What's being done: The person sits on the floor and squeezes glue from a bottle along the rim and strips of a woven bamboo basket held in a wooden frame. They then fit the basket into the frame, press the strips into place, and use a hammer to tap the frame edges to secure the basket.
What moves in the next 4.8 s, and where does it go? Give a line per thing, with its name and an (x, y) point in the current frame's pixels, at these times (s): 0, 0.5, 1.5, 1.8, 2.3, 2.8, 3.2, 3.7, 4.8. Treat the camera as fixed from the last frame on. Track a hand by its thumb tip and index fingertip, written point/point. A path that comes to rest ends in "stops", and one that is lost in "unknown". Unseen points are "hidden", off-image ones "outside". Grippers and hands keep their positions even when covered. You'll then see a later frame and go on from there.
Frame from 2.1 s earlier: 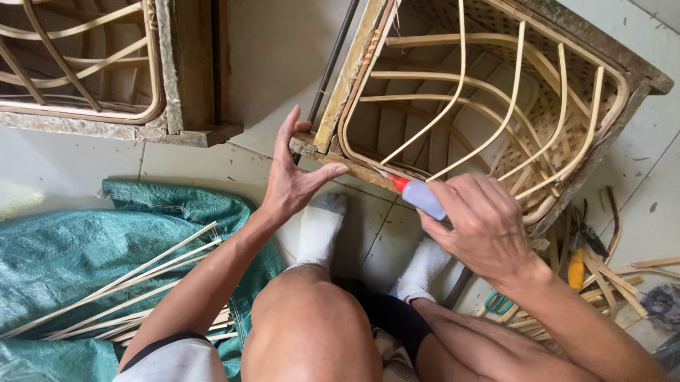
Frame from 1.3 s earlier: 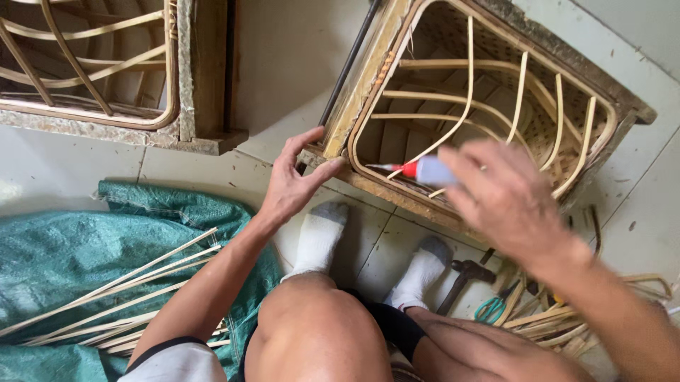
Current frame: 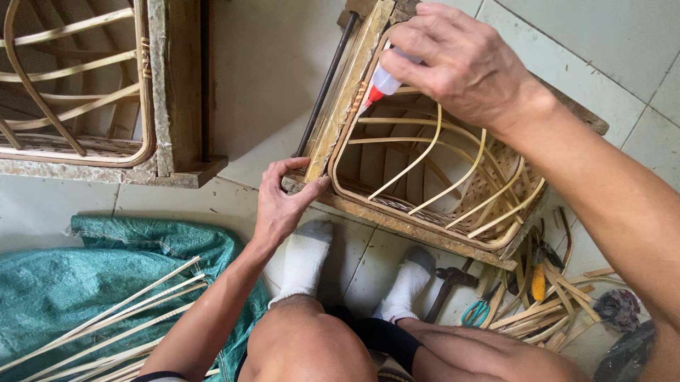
small glue bottle with red cap: (386, 81) (395, 73) (403, 47) (406, 42) (446, 94) (454, 99) (457, 109) (473, 122) (516, 161)
left hand: (323, 184)/(306, 165) (322, 193)/(305, 173) (315, 204)/(300, 185) (312, 206)/(297, 187) (300, 205)/(288, 187) (297, 203)/(285, 185) (286, 201)/(276, 183) (264, 199)/(254, 178) (209, 189)/(201, 167)
right hand: (400, 60)/(395, 54) (413, 44)/(405, 44) (428, 22)/(426, 23) (427, 18)/(435, 22) (447, 113)/(459, 92) (456, 112)/(468, 98) (463, 118)/(474, 108) (478, 135)/(488, 120) (513, 170)/(532, 160)

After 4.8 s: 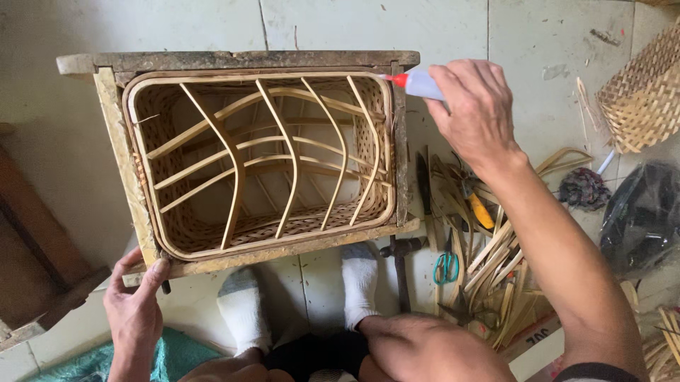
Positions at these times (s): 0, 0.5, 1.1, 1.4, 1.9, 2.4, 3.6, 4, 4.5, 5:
small glue bottle with red cap: (422, 85) (425, 105) (395, 142) (400, 175) (410, 207) (397, 221) (409, 215) (388, 214) (369, 209) (350, 207)
left hand: (161, 265)/(146, 249) (150, 266)/(138, 250) (141, 264)/(132, 245) (144, 261)/(133, 244) (142, 259)/(130, 242) (138, 252)/(125, 237) (205, 268)/(191, 262) (240, 241)/(247, 249) (258, 232)/(263, 243) (275, 224)/(278, 232)
right hand: (426, 94)/(434, 76) (419, 121)/(431, 100) (399, 143)/(397, 154) (402, 179)/(398, 183) (410, 212)/(406, 213) (397, 227)/(395, 231) (417, 227)/(414, 200) (404, 228)/(395, 200) (383, 222)/(373, 195) (363, 218)/(351, 192)

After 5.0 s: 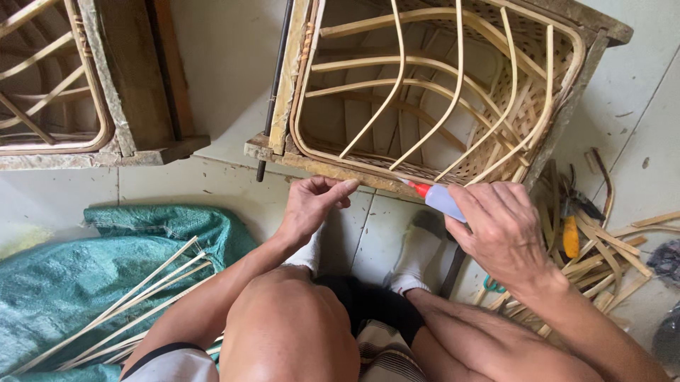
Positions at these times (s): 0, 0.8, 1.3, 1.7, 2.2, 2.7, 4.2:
small glue bottle with red cap: (442, 201) (414, 185) (408, 182) (412, 181) (380, 72) (358, 83) outside
left hand: (352, 185)/(349, 193) (354, 179)/(355, 188) (354, 174)/(357, 185) (356, 176)/(359, 187) (336, 155)/(340, 178) (340, 156)/(338, 187) (336, 181)/(333, 206)
right hand: (449, 217)/(452, 186) (423, 205)/(426, 172) (414, 198)/(417, 168) (415, 196)/(418, 165) (400, 52)/(379, 41) (379, 67)/(358, 51) outside

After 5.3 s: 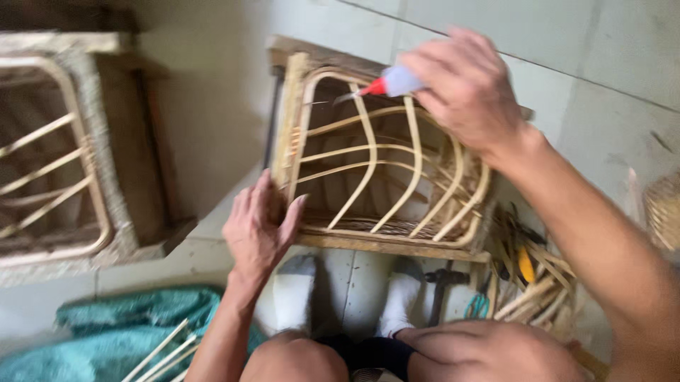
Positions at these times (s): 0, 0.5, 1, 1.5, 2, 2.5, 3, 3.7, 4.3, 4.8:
small glue bottle with red cap: (397, 81) (422, 114) (445, 113) (464, 134) (492, 142) (432, 230) (432, 230) (421, 133) (432, 275) (417, 273)
left hand: (299, 199)/(267, 172) (272, 203)/(246, 174) (269, 207)/(243, 178) (246, 210)/(224, 181) (236, 210)/(214, 184) (202, 200)/(183, 185) (212, 198)/(193, 184) (263, 189)/(236, 169) (208, 196)/(203, 186) (196, 191)/(196, 182)
right hand: (405, 89)/(403, 66) (426, 127)/(432, 102) (446, 125)/(453, 103) (468, 145)/(476, 123) (501, 158)/(507, 139) (430, 237)/(429, 237) (431, 236)/(427, 241) (410, 151)/(427, 117) (429, 283)/(428, 279) (414, 279)/(412, 283)

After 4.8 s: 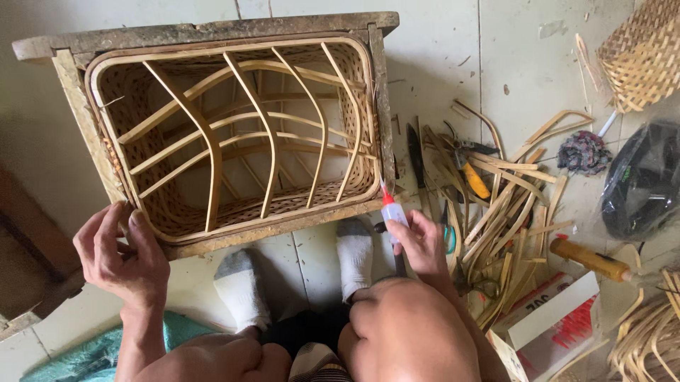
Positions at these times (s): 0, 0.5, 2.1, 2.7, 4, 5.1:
small glue bottle with red cap: (394, 218) (455, 100) outside (399, 44) (156, 101) (151, 125)
left hand: (130, 218)/(124, 210) (109, 258)/(100, 249) (224, 281)/(219, 278) (268, 279)/(257, 279) (286, 243)/(276, 255) (295, 237)/(286, 250)
right hand: (392, 225)/(393, 229) (440, 106)/(451, 95) outside (405, 60)/(407, 34) (189, 76)/(173, 76) (177, 95)/(167, 93)

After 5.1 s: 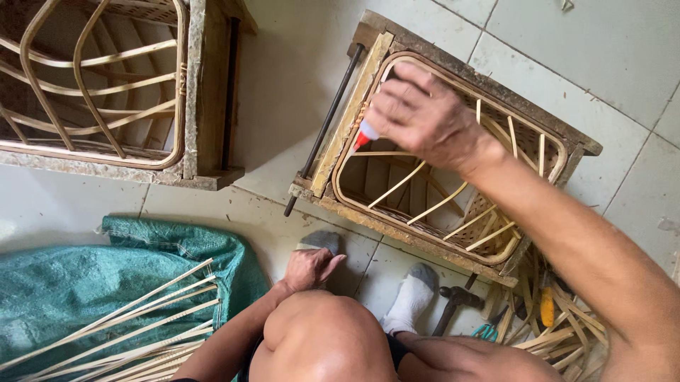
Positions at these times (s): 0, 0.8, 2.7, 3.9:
small glue bottle with red cap: (370, 128) (559, 143) (595, 214) (595, 214)
bamboo basket in wooden frame with yellowish slat: (448, 159) (448, 159) (479, 190) (193, 131)
bamboo basket in wooden frame with grey slat: (98, 83) (98, 83) (111, 24) outside
left hand: (342, 258)/(327, 263) (305, 259)/(296, 262) (106, 17)/(62, 47) outside/(57, 181)
right hand: (376, 111)/(372, 106) (532, 154)/(556, 137) (605, 251)/(558, 249) (329, 172)/(321, 145)

